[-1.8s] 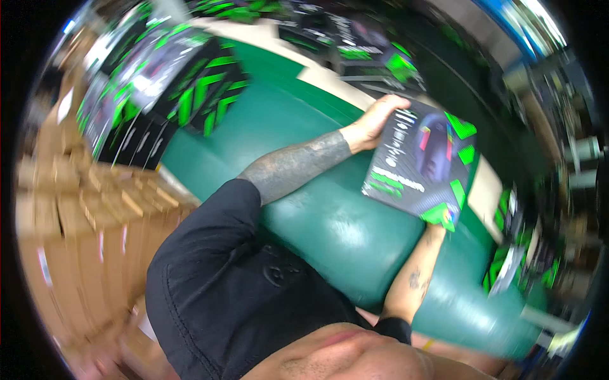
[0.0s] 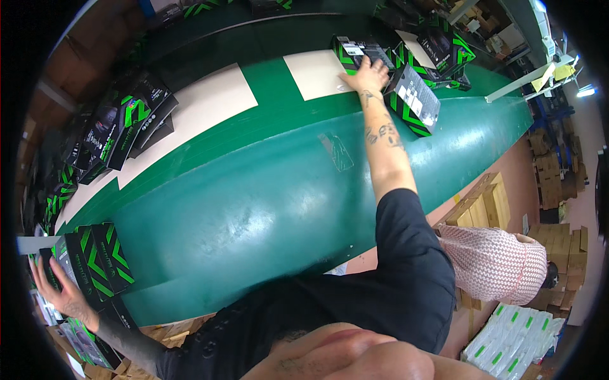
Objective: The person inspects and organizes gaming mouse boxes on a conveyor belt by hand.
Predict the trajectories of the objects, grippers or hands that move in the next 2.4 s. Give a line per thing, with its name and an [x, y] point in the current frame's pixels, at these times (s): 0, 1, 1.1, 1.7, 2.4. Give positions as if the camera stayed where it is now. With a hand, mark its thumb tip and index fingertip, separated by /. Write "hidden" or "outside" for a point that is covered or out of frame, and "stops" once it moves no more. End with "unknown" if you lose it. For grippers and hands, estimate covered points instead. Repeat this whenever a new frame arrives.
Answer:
black and green gaming mouse box: [363, 60] [253, 174] [254, 179] [257, 180] [246, 202]
right hand: [343, 73]/[370, 56] [290, 147]/[296, 112] [282, 150]/[293, 107] [330, 102]/[297, 109] [260, 141]/[260, 118]

